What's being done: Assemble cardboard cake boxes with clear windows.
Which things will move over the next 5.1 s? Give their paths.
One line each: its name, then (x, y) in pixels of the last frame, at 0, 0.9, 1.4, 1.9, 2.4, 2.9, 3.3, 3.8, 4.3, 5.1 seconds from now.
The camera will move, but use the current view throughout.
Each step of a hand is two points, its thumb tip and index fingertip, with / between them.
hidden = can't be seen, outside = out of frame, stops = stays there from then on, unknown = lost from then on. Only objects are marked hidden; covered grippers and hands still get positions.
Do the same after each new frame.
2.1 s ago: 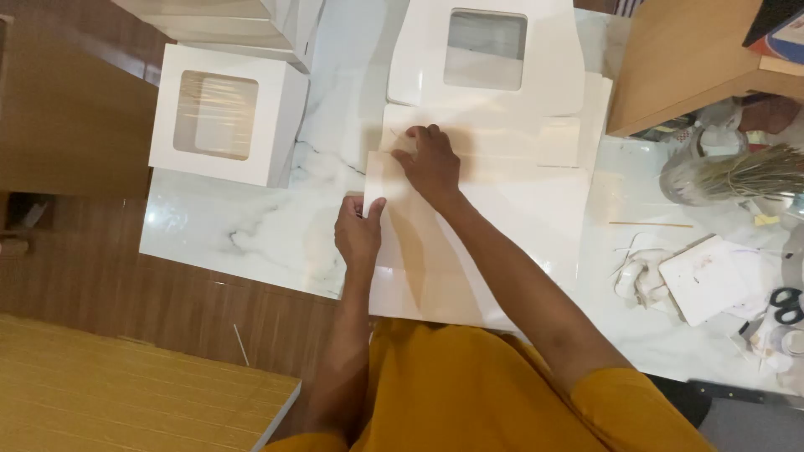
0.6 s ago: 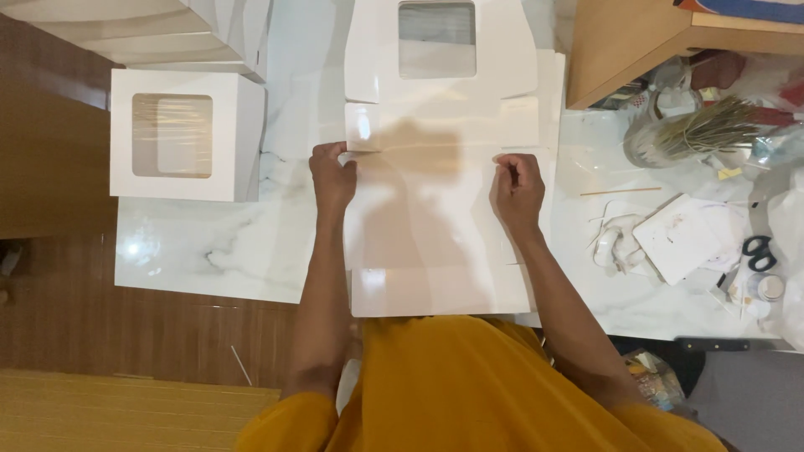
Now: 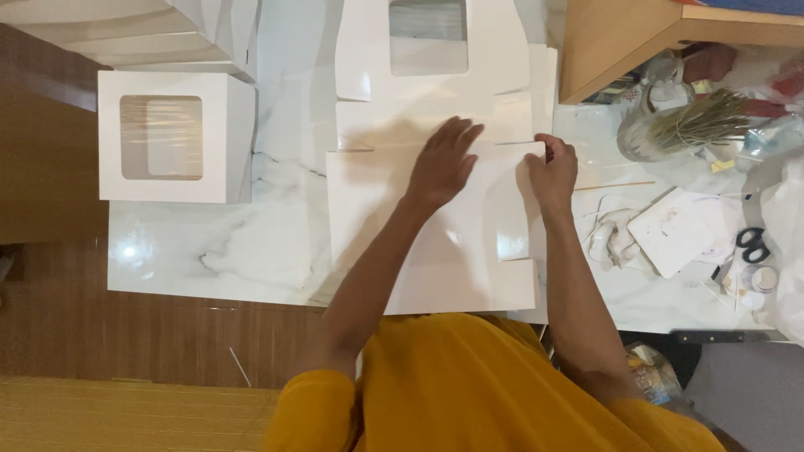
left hand: (471, 156)/(475, 124) (514, 148)/(513, 122) (507, 143)/(503, 138) (490, 133)/(522, 118) (510, 120)/(518, 108) (512, 123)/(521, 102) (511, 122)/(522, 102) (514, 121)/(523, 102) (506, 122)/(521, 100) (503, 125)/(523, 102)
right hand: (530, 155)/(539, 138) (537, 143)/(527, 139) (520, 141)/(517, 139) (506, 145)/(513, 146) (507, 146)/(512, 148) (502, 144)/(513, 130) (508, 140)/(512, 133) (527, 145)/(528, 144) (513, 140)/(512, 137) (516, 139)/(520, 132)

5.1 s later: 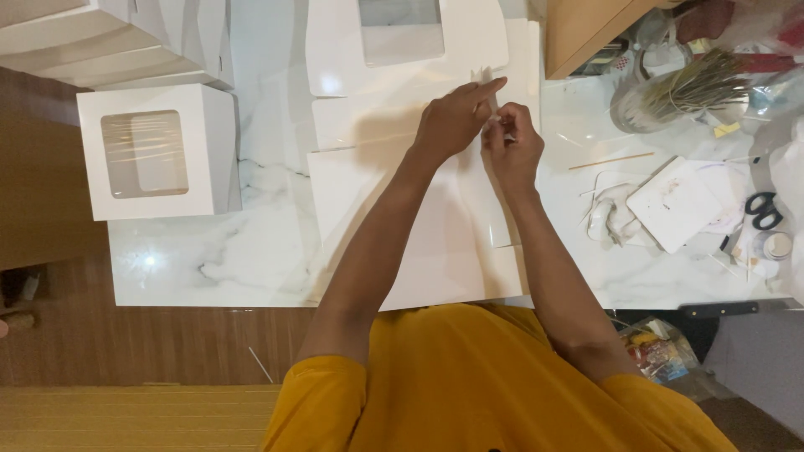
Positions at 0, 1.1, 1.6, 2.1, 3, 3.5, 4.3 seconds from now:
left hand: (483, 107)/(501, 80) (487, 102)/(498, 80) (479, 101)/(489, 81) (479, 101)/(483, 80) (330, 154)/(309, 126) (310, 144)/(309, 142) (326, 152)/(311, 145)
right hand: (496, 121)/(500, 113) (513, 130)/(514, 130) (489, 122)/(488, 117) (491, 118)/(484, 120) (463, 156)/(461, 147) (529, 140)/(531, 140) (435, 135)/(429, 108)

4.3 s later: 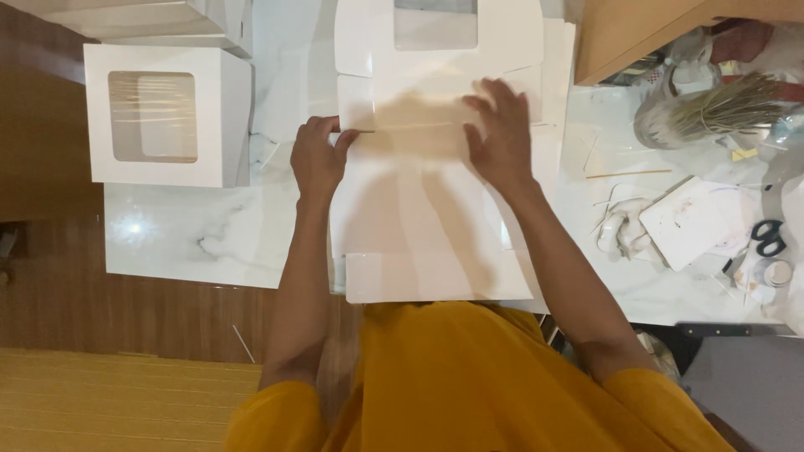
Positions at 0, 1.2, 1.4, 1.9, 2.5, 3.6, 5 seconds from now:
white cardboard cake box with clear window: (437, 133) (433, 131) (434, 129) (436, 129) (431, 132) (451, 133) (454, 142)
left hand: (353, 134)/(339, 125) (340, 136)/(350, 83) (346, 135)/(336, 73) (343, 166)/(328, 172) (341, 164)/(330, 152) (369, 124)/(370, 133) (361, 124)/(369, 138)
right hand: (471, 128)/(469, 100) (517, 128)/(489, 61) (518, 129)/(500, 61) (388, 135)/(372, 110) (372, 92)/(374, 66) (394, 121)/(388, 115) (373, 124)/(372, 117)

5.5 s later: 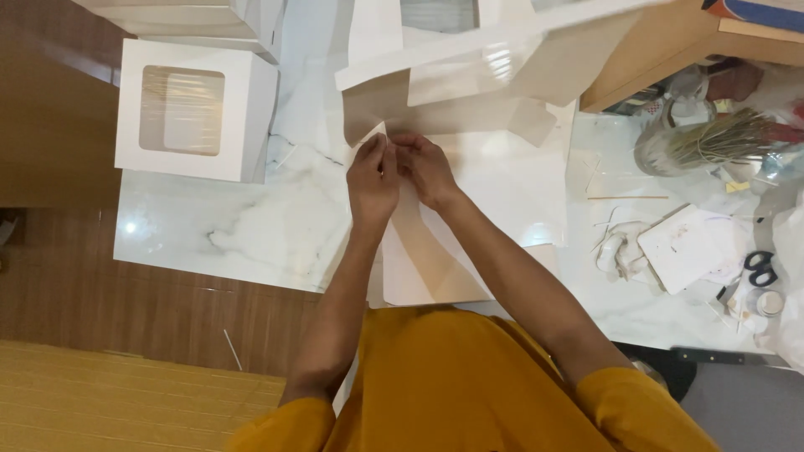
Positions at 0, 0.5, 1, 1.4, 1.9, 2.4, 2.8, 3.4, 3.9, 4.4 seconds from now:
white cardboard cake box with clear window: (462, 144) (459, 166) (452, 148) (444, 166) (439, 171) (441, 174) (441, 173) (440, 176) (443, 164) (445, 169)
left hand: (386, 148)/(384, 138) (468, 160)/(460, 151) (514, 124)/(505, 126) (503, 127)/(503, 131) (494, 131)/(494, 131) (442, 160)/(442, 155) (437, 169)/(437, 162) (432, 175)/(431, 165) (432, 179)/(431, 165) (506, 145)/(501, 130)
right hand: (393, 145)/(387, 140) (523, 161)/(539, 139) (569, 152)/(581, 145) (541, 136)/(540, 136) (537, 128)/(530, 121) (545, 135)/(531, 126) (537, 129)/(530, 123) (537, 129)/(534, 129) (544, 131)/(541, 121) (549, 130)/(539, 125)

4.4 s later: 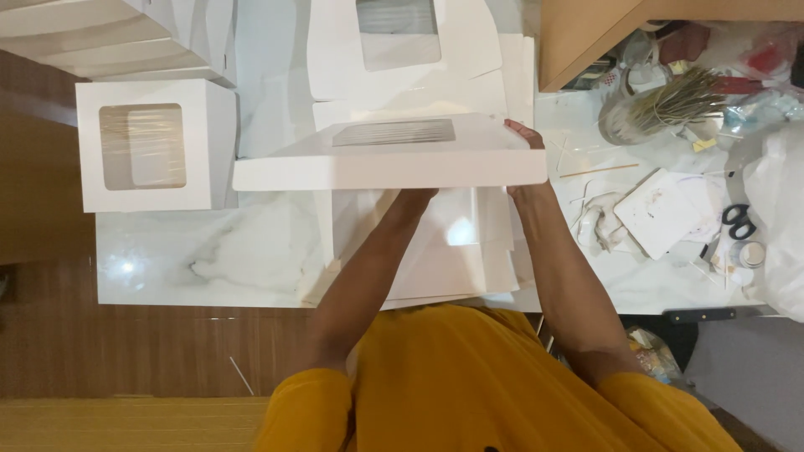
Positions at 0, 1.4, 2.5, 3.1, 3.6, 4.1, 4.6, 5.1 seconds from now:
white cardboard cake box with clear window: (412, 176) (416, 173) (426, 153) (431, 147) (436, 170) (438, 172) (451, 183) (459, 180)
left hand: (467, 144)/(461, 130) (472, 150)/(470, 148) (317, 85)/(328, 72) (371, 88)/(269, 60) (370, 126)/(356, 99) (359, 139)/(339, 122) (377, 158)/(389, 142) (418, 171)/(417, 151)
right hand: (508, 124)/(498, 120) (512, 148)/(510, 151) (494, 80)/(497, 56) (424, 115)/(435, 95) (351, 83)/(349, 78) (351, 77)/(347, 78) (413, 159)/(415, 150) (445, 151)/(443, 142)

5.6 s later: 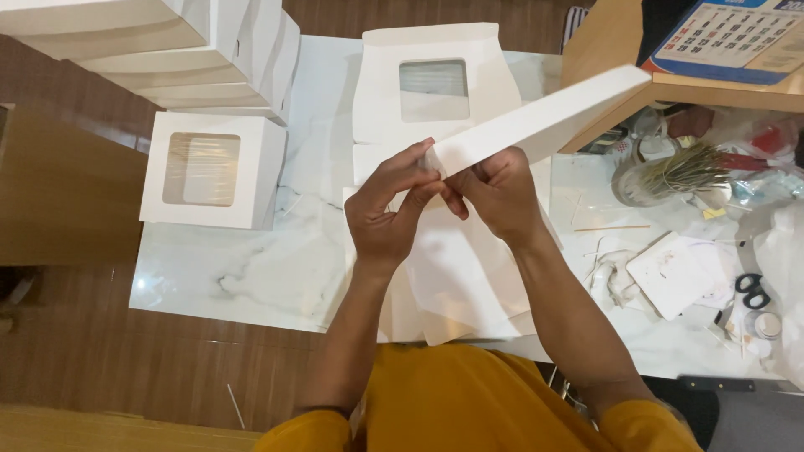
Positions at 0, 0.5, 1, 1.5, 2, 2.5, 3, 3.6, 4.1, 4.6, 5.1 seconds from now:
white cardboard cake box with clear window: (471, 201) (444, 178) (461, 194) (451, 204) (436, 201) (422, 205) (416, 210) (416, 210) (415, 209) (410, 200) (446, 154)
left hand: (439, 184)/(431, 173) (368, 117)/(375, 96) (442, 129)/(433, 133) (501, 148)/(510, 105) (517, 172)/(527, 151) (492, 186)/(472, 160) (469, 194)/(465, 188) (478, 203)/(475, 198) (485, 207)/(481, 202) (503, 202)/(498, 198) (437, 189)/(430, 150)
right hand: (453, 172)/(445, 176) (509, 174)/(537, 161) (560, 136)/(555, 122) (576, 137)/(560, 132) (552, 141)/(543, 139) (542, 174)/(535, 162) (501, 197)/(500, 178) (504, 210)/(500, 198) (497, 210)/(505, 200) (486, 205)/(521, 187) (518, 132)/(550, 76)

